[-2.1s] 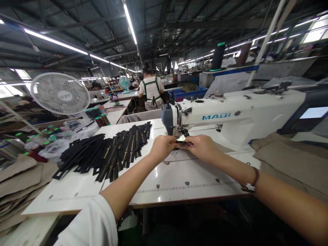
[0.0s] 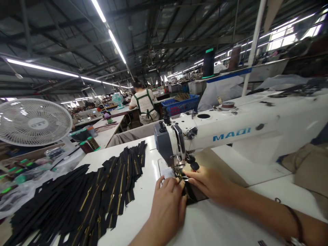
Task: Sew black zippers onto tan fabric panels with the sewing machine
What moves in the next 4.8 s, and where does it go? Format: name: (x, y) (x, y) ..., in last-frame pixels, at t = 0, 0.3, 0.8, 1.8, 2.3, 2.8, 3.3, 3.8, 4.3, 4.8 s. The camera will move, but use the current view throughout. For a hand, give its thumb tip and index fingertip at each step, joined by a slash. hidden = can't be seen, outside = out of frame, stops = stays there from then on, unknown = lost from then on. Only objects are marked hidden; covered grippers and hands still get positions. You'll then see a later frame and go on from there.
tan fabric panel with black zipper: (215, 169) (215, 165) (214, 165) (208, 162) (208, 160) (208, 159) (208, 159) (230, 195) (235, 212) (233, 210)
left hand: (183, 198)/(188, 187) (183, 195)/(189, 185) (184, 198)/(188, 187) (177, 180)/(178, 181) (177, 179)/(177, 181) (176, 177)/(177, 181) (174, 176)/(177, 179) (181, 186)/(182, 180) (191, 198)/(191, 188) (190, 197)/(184, 182)
right hand: (190, 179)/(182, 175) (188, 176)/(186, 179) (189, 187)/(186, 179) (192, 181)/(182, 180) (191, 177)/(181, 177) (187, 177)/(180, 175) (189, 177)/(184, 177) (202, 221)/(185, 197) (190, 167)/(193, 171) (185, 173)/(186, 173)

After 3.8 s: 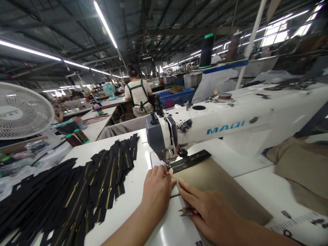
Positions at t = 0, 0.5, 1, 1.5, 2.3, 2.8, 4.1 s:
tan fabric panel with black zipper: (218, 186) (221, 202) (220, 199) (219, 204) (219, 204) (216, 202) (216, 218)
small metal thread snips: (187, 213) hidden hidden hidden hidden hidden (206, 172)
left hand: (172, 179)/(173, 173) (181, 190)/(181, 181) (180, 189)/(175, 175) (180, 189)/(177, 177) (179, 185)/(175, 179) (178, 185)/(174, 178) (177, 201)/(180, 193)
right hand: (191, 210)/(176, 189) (182, 160)/(184, 164) (176, 166)/(177, 166) (176, 166)/(177, 169) (175, 166)/(177, 167) (175, 164)/(177, 166) (203, 183)/(206, 178)

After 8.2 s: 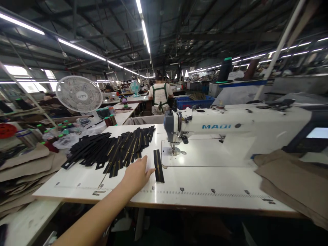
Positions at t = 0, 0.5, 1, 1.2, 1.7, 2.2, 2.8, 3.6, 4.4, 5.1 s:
tan fabric panel: (292, 179) (292, 179) (302, 172) (244, 173) (213, 175) (205, 169) (205, 169) (221, 170) (222, 172) (221, 179)
black zipper with brass teeth: (158, 166) (164, 161) (167, 158) (167, 158) (167, 158) (167, 158) (167, 158) (167, 158) (167, 158) (165, 161)
small metal thread snips: hidden hidden (314, 184) (283, 193) (219, 212) (232, 194) (239, 186) (225, 226) (208, 185) (212, 189)
left hand: (155, 169)/(150, 158) (165, 168)/(164, 151) (167, 180)/(172, 163) (189, 186)/(195, 165) (201, 202)/(208, 196) (186, 185)/(189, 186) (184, 182)/(183, 184) (208, 177)/(195, 159) (210, 202)/(197, 160) (185, 185)/(175, 150)

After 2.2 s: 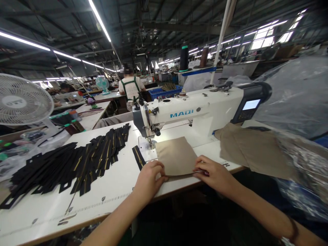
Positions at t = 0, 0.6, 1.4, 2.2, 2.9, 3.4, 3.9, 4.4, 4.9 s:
tan fabric panel: (177, 157) (177, 157) (190, 154) (190, 155) (190, 162) (175, 159) (176, 155) (174, 151) (176, 155)
black zipper with brass teeth: (139, 159) (139, 159) (139, 159) (139, 159) (138, 162) (147, 183) (158, 165) (156, 161) (158, 163)
small metal thread snips: (201, 172) (205, 162) (198, 201) (182, 171) (186, 173) (171, 167) stops
left hand: (165, 177)/(166, 178) (162, 175)/(161, 178) (182, 163)/(169, 150) (185, 185)/(171, 150) (161, 179)/(149, 146) (143, 198)/(151, 189) (156, 162)/(160, 157) (155, 160)/(158, 157) (157, 167)/(160, 156)
right hand: (194, 173)/(194, 175) (199, 165)/(206, 168) (204, 198)/(185, 177) (179, 169)/(169, 160) (178, 169)/(170, 162) (166, 166)/(159, 160) (164, 164)/(154, 158) (165, 163)/(154, 157) (167, 162)/(157, 158)

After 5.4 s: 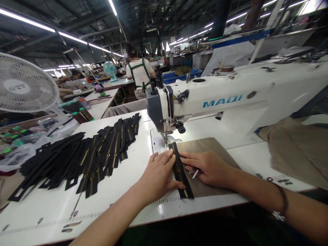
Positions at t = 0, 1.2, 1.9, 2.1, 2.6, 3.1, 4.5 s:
small metal thread snips: (196, 174) (197, 175) (189, 173) (189, 174) (195, 178) (196, 181) (188, 175)
left hand: (183, 189)/(178, 157) (181, 196)/(178, 156) (185, 197)/(177, 154) stops
right hand: (189, 167)/(176, 161) (185, 184)/(176, 160) (183, 186)/(173, 155) (182, 185)/(174, 154) (187, 168)/(178, 165) (188, 169)/(180, 167) (183, 178)/(172, 154)

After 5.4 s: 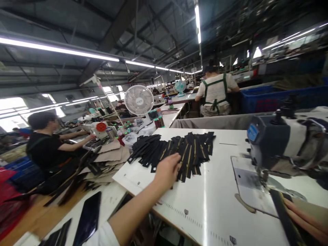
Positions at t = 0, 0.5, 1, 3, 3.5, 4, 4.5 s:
black zipper with brass teeth: hidden hidden (301, 241) (279, 201) (281, 201) (288, 207) (290, 216)
black slotted trim strip: (134, 156) (135, 154) (237, 230) (298, 197) (300, 197) (313, 204) (300, 209)
left hand: (180, 166)/(182, 159) (134, 153)/(131, 151) (215, 201)/(224, 204) unknown

